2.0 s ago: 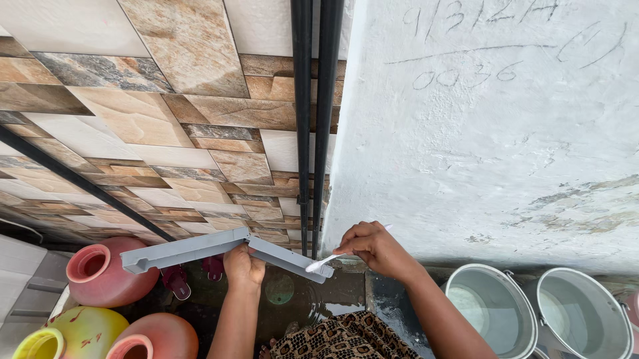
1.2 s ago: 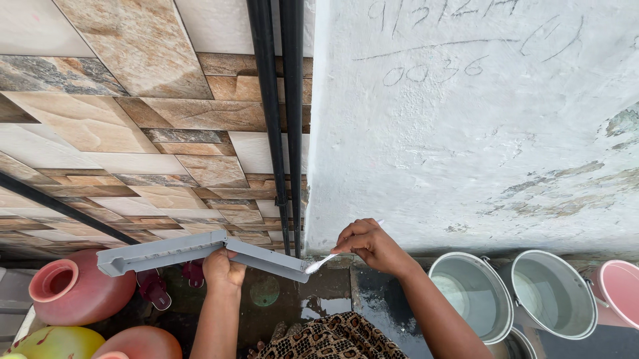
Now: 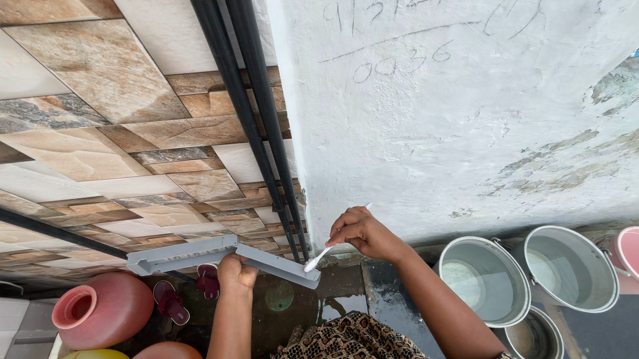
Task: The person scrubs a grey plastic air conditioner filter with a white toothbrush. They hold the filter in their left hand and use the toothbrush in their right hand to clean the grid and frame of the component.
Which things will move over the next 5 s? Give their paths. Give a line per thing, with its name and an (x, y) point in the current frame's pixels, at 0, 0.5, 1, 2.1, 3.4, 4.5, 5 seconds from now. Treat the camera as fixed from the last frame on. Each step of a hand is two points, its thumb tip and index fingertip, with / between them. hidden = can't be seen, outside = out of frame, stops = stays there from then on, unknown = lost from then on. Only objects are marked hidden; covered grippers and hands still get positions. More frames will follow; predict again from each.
grey hinged plastic filter: (231, 245) (229, 245) (225, 246) (293, 252) (281, 265) stops
white toothbrush: (334, 242) (344, 236) (341, 246) (341, 231) (327, 244) (323, 234) (323, 237)
left hand: (241, 254)/(237, 246) (236, 247)/(238, 247) (232, 252)/(231, 245) (266, 264)/(278, 270) (297, 247)/(278, 227) (295, 250)/(280, 225) (295, 253)/(280, 225)
right hand: (342, 244)/(327, 246) (351, 240)/(336, 240) (351, 250)/(333, 251) (324, 245)/(326, 244) (339, 249)/(322, 234) (328, 240)/(314, 230) (327, 241)/(312, 233)

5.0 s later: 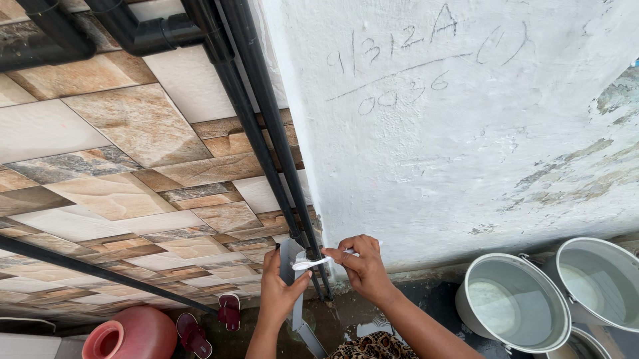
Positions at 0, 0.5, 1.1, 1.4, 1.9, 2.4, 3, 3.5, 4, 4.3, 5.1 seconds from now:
white toothbrush: (334, 256) (344, 250) (334, 270) (337, 271) (342, 267) (348, 256) (341, 253) (339, 272) (350, 256) (348, 248) (345, 261)
left hand: (309, 272)/(293, 246) (304, 275)/(284, 250) (308, 279)/(289, 251) (312, 281)/(291, 247) (315, 281)/(294, 247) (312, 283)/(293, 251) (305, 296)/(301, 258) (305, 298)/(300, 262) (302, 296)/(292, 260) (304, 301)/(295, 263) (307, 303)/(299, 261)
right hand: (338, 260)/(323, 252) (352, 256)/(333, 244) (341, 273)/(323, 265) (348, 274)/(327, 265) (345, 270)/(332, 260) (351, 261)/(338, 249) (347, 257)/(330, 249) (350, 272)/(329, 270) (364, 260)/(338, 249) (365, 251)/(340, 240) (361, 270)/(331, 255)

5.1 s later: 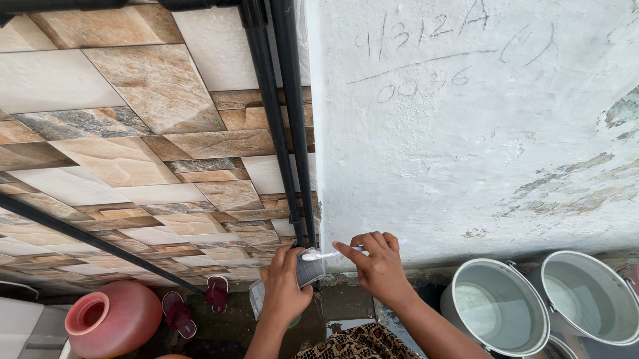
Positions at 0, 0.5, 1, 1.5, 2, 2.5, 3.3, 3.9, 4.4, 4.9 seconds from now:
grey hinged plastic filter: (305, 273) (256, 289) (255, 287) (258, 289) (263, 286) (267, 284) (269, 288) (267, 280) stops
white toothbrush: (348, 250) (358, 252) (353, 271) (366, 262) (363, 249) (352, 258) (357, 258) (357, 267) (359, 266) (366, 267)
left hand: (306, 289)/(300, 247) (305, 293)/(309, 255) (301, 289)/(314, 254) (305, 291)/(315, 251) (313, 288)/(321, 249) (315, 289)/(325, 249) (319, 292)/(326, 249) (315, 283)/(327, 246) stops
right hand: (364, 260)/(335, 243) (373, 261)/(350, 248) (359, 278)/(343, 272) (370, 266)/(356, 260) (371, 253)/(354, 245) (361, 268)/(338, 259) (369, 268)/(346, 256) (362, 275)/(341, 267) (363, 274)/(346, 266) (373, 277)/(355, 265)

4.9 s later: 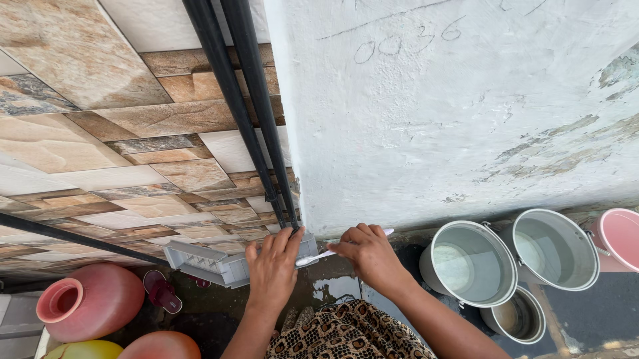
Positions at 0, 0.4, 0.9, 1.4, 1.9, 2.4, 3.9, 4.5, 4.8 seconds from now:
grey hinged plastic filter: (237, 269) (242, 270) (240, 281) (242, 290) (242, 289) (244, 287) (220, 262) (224, 257) (235, 261)
white toothbrush: (341, 248) (327, 254) (332, 249) (343, 242) (323, 246) (323, 249) (289, 259) (312, 253) (305, 258)
left hand: (289, 266)/(300, 230) (293, 271)/(303, 232) (292, 277)/(298, 232) (295, 285)/(298, 239) (298, 290)/(301, 244) (302, 289)/(305, 243) (200, 279)/(247, 243) (196, 271)/(250, 243) (206, 268)/(259, 240)
right hand: (349, 257)/(330, 247) (330, 262)/(310, 257) (337, 258)/(317, 248) (353, 249)/(331, 241) (329, 255)/(309, 248) (325, 256)/(306, 250) (294, 264)/(288, 256) (318, 261)/(307, 248) (318, 261)/(294, 252)

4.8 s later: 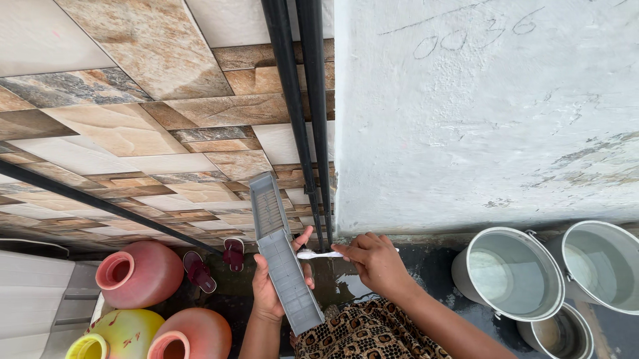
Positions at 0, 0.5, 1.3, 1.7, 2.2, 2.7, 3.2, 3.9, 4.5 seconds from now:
grey hinged plastic filter: (278, 249) (276, 252) (266, 250) (265, 257) (266, 256) (268, 256) (272, 263) (266, 274) (274, 272)
white toothbrush: (343, 253) (343, 249) (342, 260) (342, 262) (346, 257) (333, 248) (335, 250) (327, 254) (345, 216)
left hand: (251, 253)/(301, 232) (244, 255)/(299, 229) (237, 264)/(283, 224) (236, 269)/(287, 232) (242, 264)/(282, 257) (253, 267)/(269, 268) (248, 275)/(276, 287) (241, 280)/(276, 308) (244, 275)/(279, 312)
right hand: (357, 258)/(334, 247) (355, 254)/(334, 243) (356, 267)/(334, 251) (354, 269)/(335, 253) (353, 262)/(341, 249) (340, 254)/(328, 240) (338, 255)/(329, 241) (344, 258)/(325, 251) (355, 213)/(341, 217)

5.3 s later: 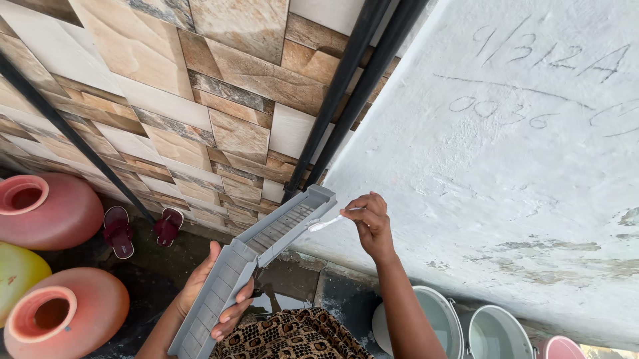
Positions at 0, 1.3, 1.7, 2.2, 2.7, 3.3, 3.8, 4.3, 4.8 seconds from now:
grey hinged plastic filter: (241, 257) (268, 247) (266, 244) (258, 231) (192, 231) (190, 237) (205, 232) (252, 242) (277, 262)
white toothbrush: (342, 215) (305, 246) (316, 245) (307, 242) (305, 277) (319, 262) (344, 271) (368, 270) (365, 278)
left hand: (209, 242)/(235, 299) (246, 235)/(278, 277) (250, 234)/(277, 264) (243, 230)/(269, 250) (177, 254)/(226, 223) (171, 262)/(220, 221) (177, 255)/(227, 215) (237, 265)/(272, 226) (267, 297)/(297, 247)
right hand: (347, 215)/(337, 216) (320, 247)/(304, 241) (330, 251)/(311, 242) (323, 250)/(304, 237) (309, 286)/(305, 270) (331, 273)/(318, 256) (346, 281)/(339, 261) (370, 280)/(365, 263) (371, 292)/(368, 277)

